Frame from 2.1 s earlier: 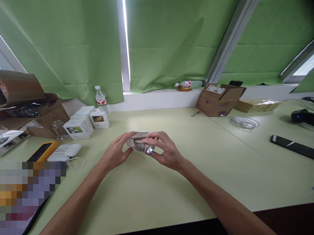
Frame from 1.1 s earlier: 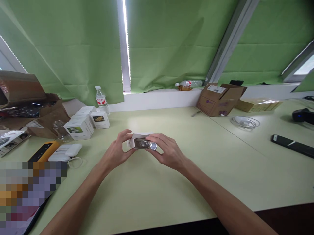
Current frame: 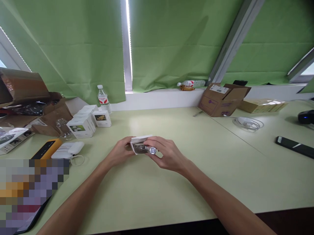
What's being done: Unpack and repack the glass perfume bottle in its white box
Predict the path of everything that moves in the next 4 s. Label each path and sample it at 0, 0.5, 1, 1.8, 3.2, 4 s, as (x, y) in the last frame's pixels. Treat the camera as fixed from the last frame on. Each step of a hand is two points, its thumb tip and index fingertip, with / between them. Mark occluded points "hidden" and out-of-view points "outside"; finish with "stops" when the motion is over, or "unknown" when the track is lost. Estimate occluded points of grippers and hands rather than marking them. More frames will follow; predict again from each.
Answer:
right hand: (150, 152)/(145, 146) (149, 153)/(144, 148) (149, 153)/(144, 147) (148, 153)/(142, 149) (148, 152)/(143, 152) (150, 150)/(143, 152)

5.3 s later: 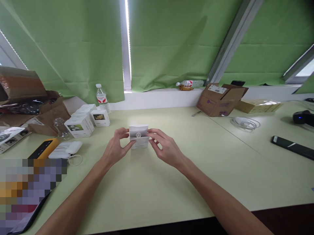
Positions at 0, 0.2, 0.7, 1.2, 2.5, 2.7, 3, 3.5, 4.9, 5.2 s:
left hand: (134, 142)/(128, 131) (133, 142)/(134, 133) (132, 140)/(134, 136) (132, 138)/(133, 136) (134, 136)/(136, 140) (135, 136)/(136, 140) (135, 137)/(137, 139) (136, 136)/(140, 137) (136, 136)/(140, 136) (136, 137)/(137, 136)
right hand: (153, 141)/(146, 136) (153, 141)/(146, 137) (153, 141)/(146, 138) (152, 141)/(147, 138) (149, 137)/(146, 136) stops

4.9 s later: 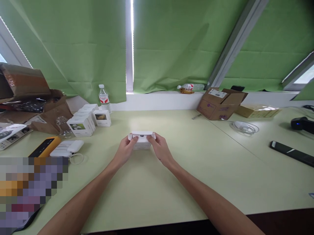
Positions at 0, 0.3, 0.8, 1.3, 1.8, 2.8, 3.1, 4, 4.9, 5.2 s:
left hand: (138, 137)/(141, 137) (138, 138)/(138, 137) (137, 140)/(132, 133) (138, 140)/(136, 131) (130, 132)/(137, 131) (134, 134)/(135, 127) (134, 134)/(135, 127) (136, 135)/(140, 136) (135, 136)/(140, 136) (141, 141)/(140, 134)
right hand: (150, 136)/(148, 142) (150, 136)/(147, 140) (150, 137)/(151, 137) (150, 138)/(151, 136) (150, 137)/(148, 136) (152, 136)/(146, 137) stops

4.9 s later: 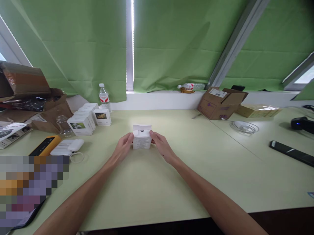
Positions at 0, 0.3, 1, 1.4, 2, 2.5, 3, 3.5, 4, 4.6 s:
left hand: (135, 135)/(140, 135) (141, 141)/(140, 133) (140, 142)/(134, 127) (139, 141)/(134, 128) (139, 141)/(137, 130) (139, 142)/(139, 135) (138, 141)/(139, 135) (140, 143)/(143, 133) (137, 138)/(137, 133) (133, 136)/(131, 132)
right hand: (152, 133)/(145, 138) (153, 132)/(146, 138) (153, 133)/(146, 133) (153, 134)/(148, 131) (151, 137)/(149, 130) (153, 136)/(149, 131) (153, 135)/(149, 131) (150, 138)/(148, 130) (146, 145)/(147, 129) (143, 156)/(142, 133)

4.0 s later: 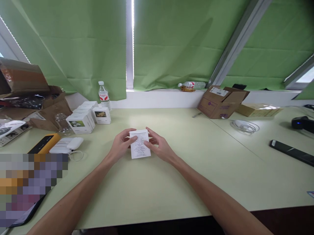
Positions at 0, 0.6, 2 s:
right hand: (146, 143)/(147, 127) (143, 154)/(142, 131) (142, 154)/(142, 131)

